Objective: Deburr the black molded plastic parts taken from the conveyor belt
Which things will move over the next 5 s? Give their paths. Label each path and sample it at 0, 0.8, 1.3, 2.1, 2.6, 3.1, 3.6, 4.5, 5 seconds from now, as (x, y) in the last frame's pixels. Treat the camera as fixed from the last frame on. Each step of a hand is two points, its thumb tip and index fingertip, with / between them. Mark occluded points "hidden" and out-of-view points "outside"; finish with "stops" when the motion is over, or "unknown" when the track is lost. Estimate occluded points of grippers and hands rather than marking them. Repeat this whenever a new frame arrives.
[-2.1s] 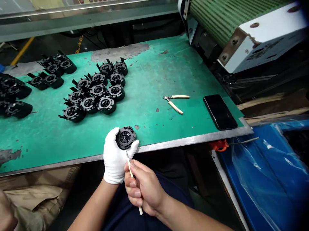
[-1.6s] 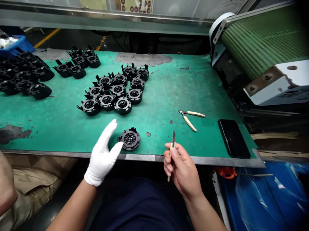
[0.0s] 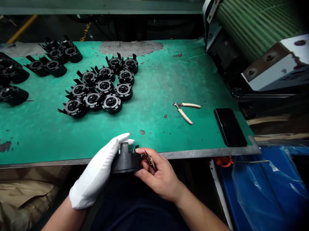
black round molded plastic part: (126, 160) (137, 161) (136, 160) (136, 175) (130, 168) (131, 163) (131, 164) (131, 171) (130, 170)
slim utility knife: (151, 162) (147, 164) (147, 163) (152, 160) (146, 168) (144, 164) stops
left hand: (115, 142)/(125, 135) (134, 162)/(136, 150) (134, 165)/(137, 151) (137, 200)/(121, 144) (134, 170)/(127, 150) (137, 167)/(128, 148) (136, 169)/(128, 151) (134, 172)/(131, 162) (134, 171)/(132, 166)
right hand: (135, 173)/(135, 152) (150, 163)/(152, 178) (149, 161)/(155, 176) (143, 162)/(139, 170) (149, 166)/(140, 176) (148, 164)/(145, 176) (146, 163)/(149, 176) (148, 166)/(149, 178) (146, 164)/(149, 176)

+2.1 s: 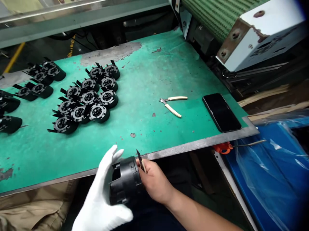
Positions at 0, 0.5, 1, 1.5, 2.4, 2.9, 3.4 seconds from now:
black round molded plastic part: (126, 181) (123, 174) (125, 168) (125, 170) (127, 176) stops
slim utility knife: (142, 163) (142, 171) (139, 167) stops
left hand: (125, 207)/(109, 152) (129, 175)/(117, 156) (133, 171)/(119, 154) (134, 173)/(119, 158) (132, 176)/(125, 167) (133, 176)/(126, 172) (133, 175)/(127, 169)
right hand: (132, 166)/(131, 175) (144, 169)/(138, 179) (142, 166)/(142, 178) (141, 165)/(146, 179) (143, 168)/(146, 180) (141, 166)/(146, 178) (140, 165)/(146, 177)

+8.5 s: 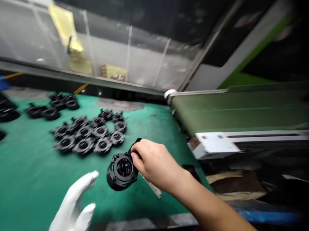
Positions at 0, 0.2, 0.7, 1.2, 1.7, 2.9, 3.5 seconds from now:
black round molded plastic part: (122, 171) (76, 207) (72, 210) (67, 218) outside outside (68, 222)
black round molded plastic part: (137, 146) (107, 176) (103, 188) stops
left hand: (100, 193)/(91, 172) (81, 222)/(65, 191) (80, 223)/(68, 191) (67, 225)/(66, 193) outside/(72, 198) outside/(64, 197) outside/(65, 194)
right hand: (135, 153)/(135, 154) (92, 190)/(94, 191) (123, 206)/(123, 203) (123, 209)/(121, 206) stops

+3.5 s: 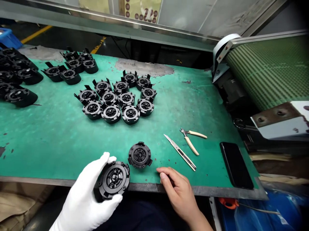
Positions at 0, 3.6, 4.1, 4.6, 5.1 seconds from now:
cream-handled flush cutters: (192, 139) (192, 139) (192, 140) (169, 183) (170, 181)
black round molded plastic part: (140, 155) (135, 156) (140, 158) (142, 164) (145, 169)
left hand: (116, 188)/(106, 156) (133, 165)/(133, 141) (145, 165)/(137, 139) (146, 183)/(143, 149) (156, 183)/(143, 156)
right hand: (163, 175)/(157, 172) (200, 154)/(196, 148) (193, 144)/(192, 135) (168, 193)/(166, 170) (168, 189)/(164, 168)

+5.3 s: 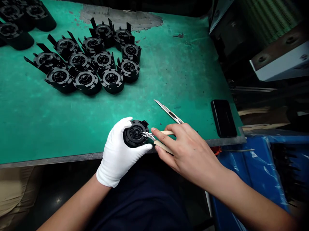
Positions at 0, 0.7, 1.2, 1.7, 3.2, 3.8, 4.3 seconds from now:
slim utility knife: (169, 112) (169, 112) (169, 112) (169, 112) (169, 112) (168, 117) (158, 126)
cream-handled flush cutters: (161, 139) (163, 137) (159, 137) (158, 135) (188, 101) (184, 102) (184, 102)
black round molded plastic part: (136, 133) (136, 134) (136, 133) (137, 134) (137, 133) (128, 132) (127, 131)
left hand: (150, 145)/(132, 122) (149, 144)/(133, 122) (149, 144)/(134, 122) (149, 143)/(135, 122) (148, 143)/(133, 122) (129, 142)/(125, 115) (137, 142)/(124, 114)
right hand: (160, 145)/(154, 129) (162, 140)/(155, 127) (159, 143)/(152, 128) (159, 140)/(151, 129) (181, 107)/(182, 97) (170, 122)/(164, 114) (165, 128)/(159, 119)

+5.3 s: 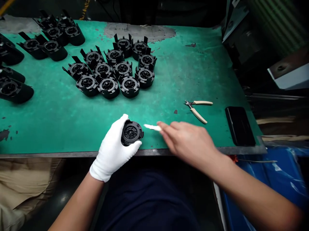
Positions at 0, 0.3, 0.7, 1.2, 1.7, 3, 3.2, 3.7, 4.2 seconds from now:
slim utility knife: (158, 128) (176, 120) (157, 131) (178, 105) (163, 132) (144, 131) (145, 135) (145, 130) (159, 142)
black round molded plastic part: (131, 133) (134, 136) (132, 129) (133, 128) (135, 137) (133, 136) (133, 134) (132, 134) (144, 138)
left hand: (139, 142)/(126, 117) (134, 144)/(136, 120) (143, 141)/(125, 110) (143, 139)/(128, 111) (137, 149)/(135, 117) (146, 141)/(122, 117) (146, 140)/(123, 117) (147, 141)/(123, 117) (158, 146)/(140, 120)
right hand: (167, 130)/(164, 123) (181, 125)/(174, 118) (163, 134)/(156, 126) (178, 108)/(173, 106) (167, 136)/(159, 130) (148, 132)/(146, 129) (149, 136)/(147, 133) (148, 132)/(151, 131) (162, 147)/(161, 151)

